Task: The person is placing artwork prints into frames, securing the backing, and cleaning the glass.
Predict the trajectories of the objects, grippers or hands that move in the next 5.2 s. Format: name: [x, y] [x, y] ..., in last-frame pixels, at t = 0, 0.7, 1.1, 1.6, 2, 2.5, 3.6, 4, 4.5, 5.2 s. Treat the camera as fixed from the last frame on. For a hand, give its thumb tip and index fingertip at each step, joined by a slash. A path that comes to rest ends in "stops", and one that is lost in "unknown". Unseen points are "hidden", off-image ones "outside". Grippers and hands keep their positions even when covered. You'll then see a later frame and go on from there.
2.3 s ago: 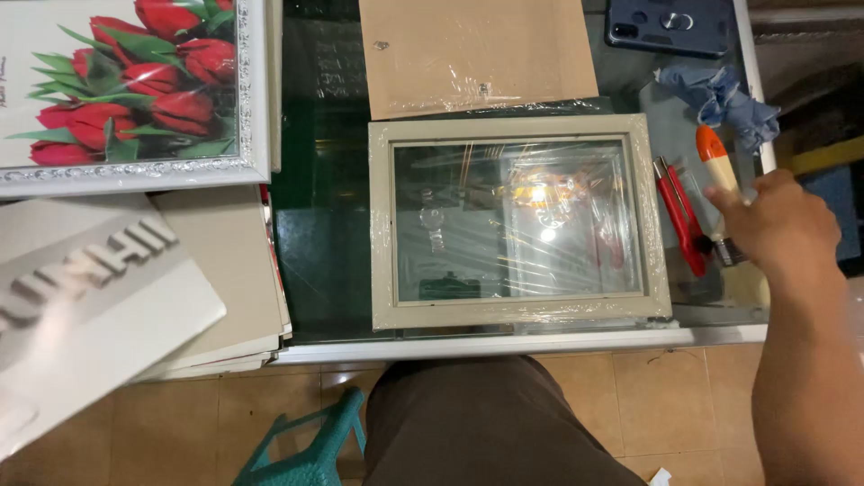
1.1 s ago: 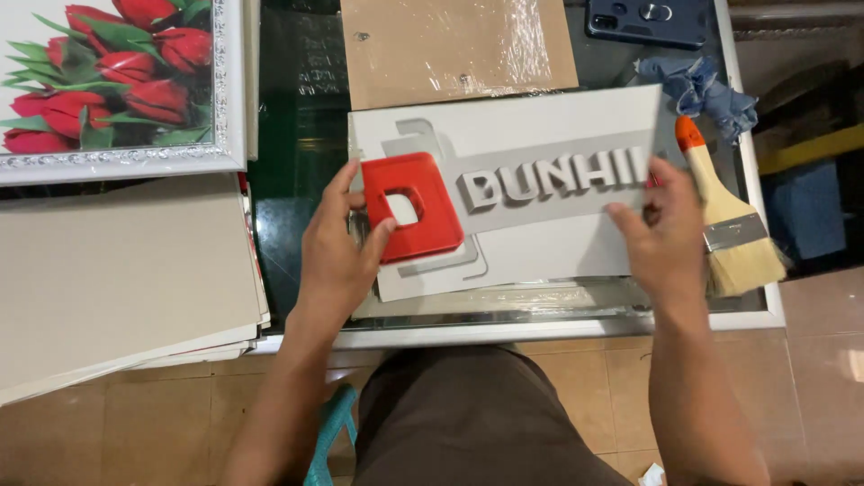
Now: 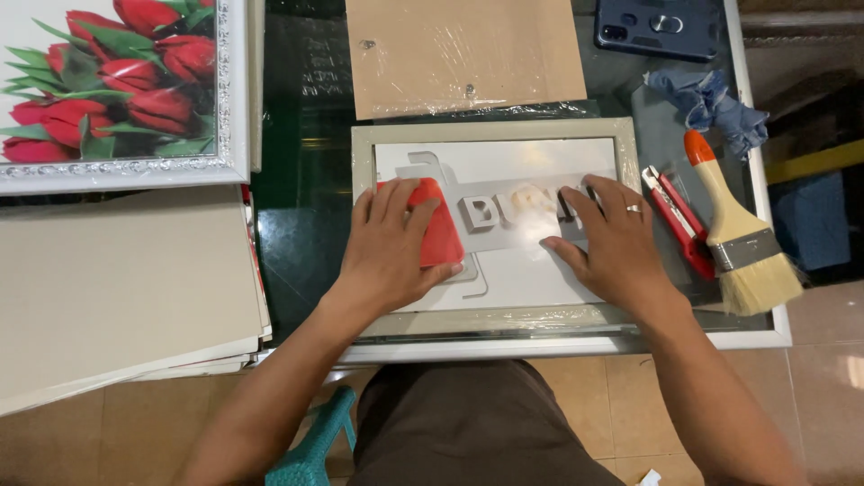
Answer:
brown backing board: [464, 40] [464, 40] [464, 40] [464, 40] [464, 40] [464, 40] [464, 40] [464, 40] [448, 51] [516, 214]
clear plastic film: [470, 57] [470, 57] [472, 37] [478, 35] [507, 39] [536, 39] [486, 219] [483, 220] [492, 226] hidden
left hand: [458, 268]/[434, 201] [399, 124]/[357, 88] [410, 95]/[362, 71] [426, 91]/[387, 78] [415, 44]/[397, 21] [377, 29]/[372, 14] [475, 352]/[488, 282] [493, 324]/[503, 279] [497, 326]/[506, 288] [499, 326]/[504, 291]
right hand: [550, 240]/[568, 192] [568, 125]/[598, 89] [539, 81]/[558, 79] [567, 52]/[588, 11] outside outside [599, 322]/[601, 279] [571, 268]/[574, 245] [435, 48]/outside [484, 127]/[537, 132]

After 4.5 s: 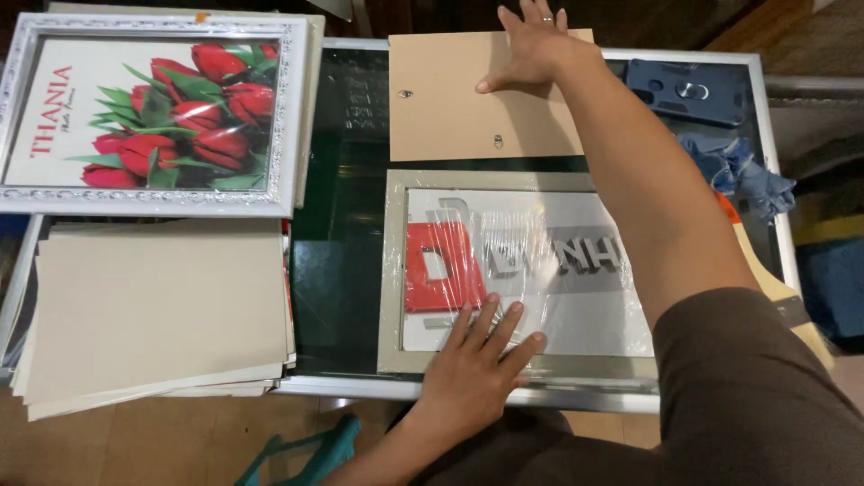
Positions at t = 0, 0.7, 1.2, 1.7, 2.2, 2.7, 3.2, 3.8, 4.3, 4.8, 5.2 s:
brown backing board: [493, 94] [554, 264] [546, 266] [529, 269] [519, 265] stops
left hand: [525, 373]/[538, 336] [527, 373]/[536, 339] [528, 376]/[533, 345] [529, 382]/[527, 349] [444, 350]/[404, 292] [436, 342]/[415, 293] [427, 275]/[425, 256] [459, 180]/[458, 177] [387, 252]/[384, 258] [395, 254]/[398, 258] [427, 340]/[433, 343]
right hand: [480, 91]/[502, 17] [527, 175]/[580, 184] [581, 349]/[549, 304] [561, 353]/[537, 318] [577, 349]/[611, 295] [585, 348]/[613, 308] [613, 292]/[616, 271] [602, 189]/[608, 190] [665, 259]/[661, 265] [664, 268]/[658, 267] [616, 357]/[622, 354]

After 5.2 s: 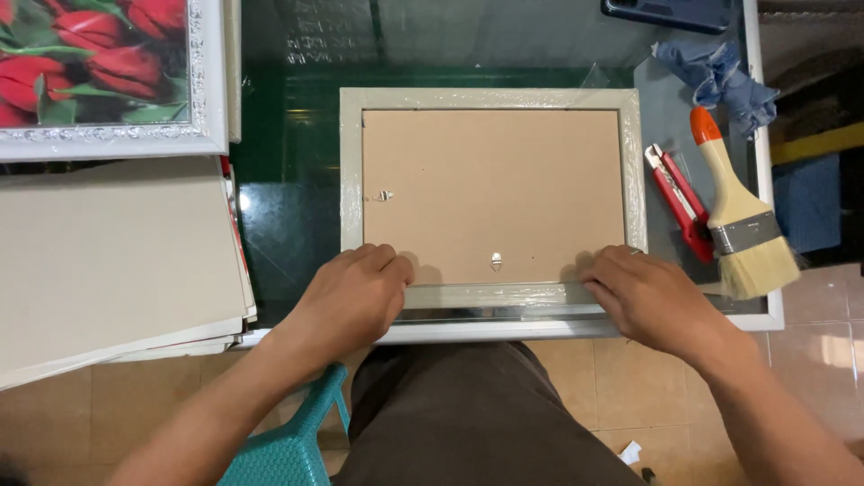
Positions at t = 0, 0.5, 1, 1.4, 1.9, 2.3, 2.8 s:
left hand: [393, 280]/[400, 282] [380, 272]/[394, 283] [355, 195]/[340, 205] [350, 185]/[353, 178] [388, 107]/[407, 98] [388, 118]/[395, 103] [375, 223]/[329, 199]
right hand: [590, 285]/[597, 281] [589, 278]/[593, 286] [627, 196]/[622, 201] [634, 181]/[627, 170] [575, 104]/[579, 110] [595, 116]/[599, 105] [615, 210]/[661, 182]

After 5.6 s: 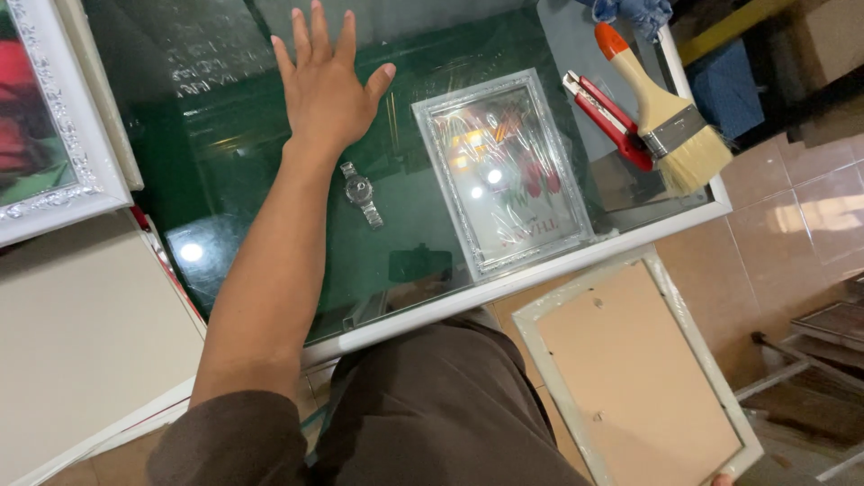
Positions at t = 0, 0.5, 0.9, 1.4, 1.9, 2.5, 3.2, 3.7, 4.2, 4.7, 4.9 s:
plain beige picture frame: hidden [544, 262] [513, 179] [504, 173] stops
brown backing board: hidden [544, 262] [513, 179] [504, 173] stops
white ornate frame with tulip picture: [27, 115] [27, 115] [27, 115] [27, 115] [27, 115] [27, 115] outside outside outside outside outside
left hand: [387, 70]/[350, 19] [387, 72]/[350, 22] [388, 71]/[348, 23] [385, 70]/[345, 23] [381, 72]/[341, 24] [334, 43]/[331, 20] [7, 230]/[49, 227] outside/[9, 212] outside outside [41, 265]/outside

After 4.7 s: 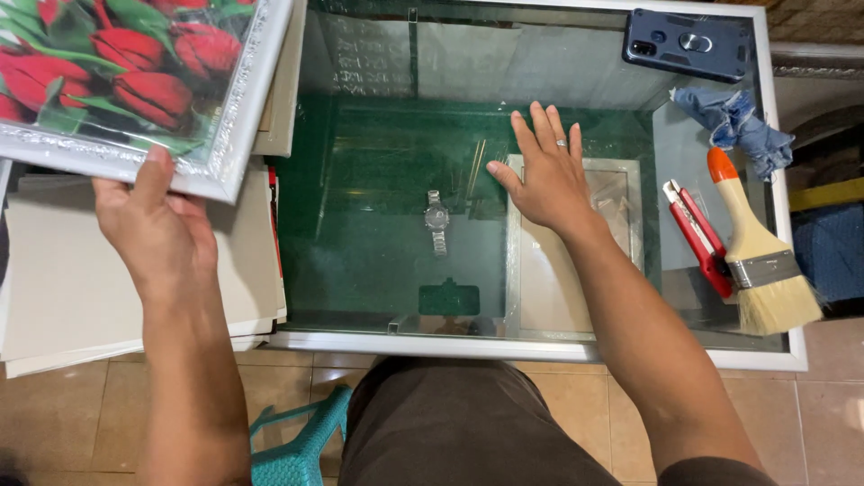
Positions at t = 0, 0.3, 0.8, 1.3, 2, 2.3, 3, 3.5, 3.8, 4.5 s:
white ornate frame with tulip picture: [115, 54] [153, 67] [547, 180] [553, 70] [520, 223] [509, 222] [509, 216] [513, 218] stops
red utility knife: [698, 238] [698, 238] [698, 238] [698, 238] [698, 238] [698, 238] [698, 238] [694, 225] [710, 222] [493, 229]
left hand: [165, 148]/[128, 127] [214, 195]/[162, 152] [477, 352]/[459, 314] [328, 252]/[358, 208] [355, 266]/[343, 218] [370, 279]/[350, 231] [378, 233]/[352, 188] [377, 194]/[369, 171] [367, 150]/[372, 160] [382, 99]/[380, 104]
right hand: [492, 164]/[515, 116] [553, 121]/[554, 83] [689, 115]/[676, 115] [698, 235]/[653, 178] [537, 301]/[507, 274] [511, 320]/[495, 278] [645, 259]/[661, 224] [683, 236]/[705, 216] [700, 229]/[723, 214] [496, 251]/[493, 203]

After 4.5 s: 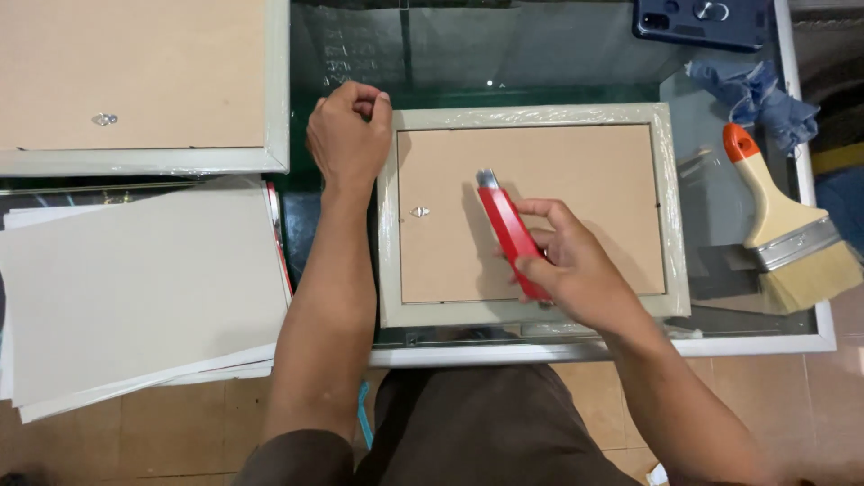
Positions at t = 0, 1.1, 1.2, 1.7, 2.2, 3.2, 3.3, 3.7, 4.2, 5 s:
red utility knife: [512, 236] [426, 117] [423, 119] [418, 203] [450, 215] [590, 111] [629, 115] [722, 119] [713, 136] [736, 290]
left hand: [380, 98]/[379, 103] [382, 122]/[387, 112] [380, 110]/[381, 114] [386, 103]/[377, 115] stops
right hand: [518, 260]/[510, 207] [460, 103]/[439, 109] [459, 108]/[437, 115] [456, 197]/[434, 210] [481, 235]/[459, 224] [627, 127]/[590, 124] [672, 126]/[633, 121] [757, 127]/[718, 129] [730, 147]/[701, 143] [758, 306]/[741, 276]

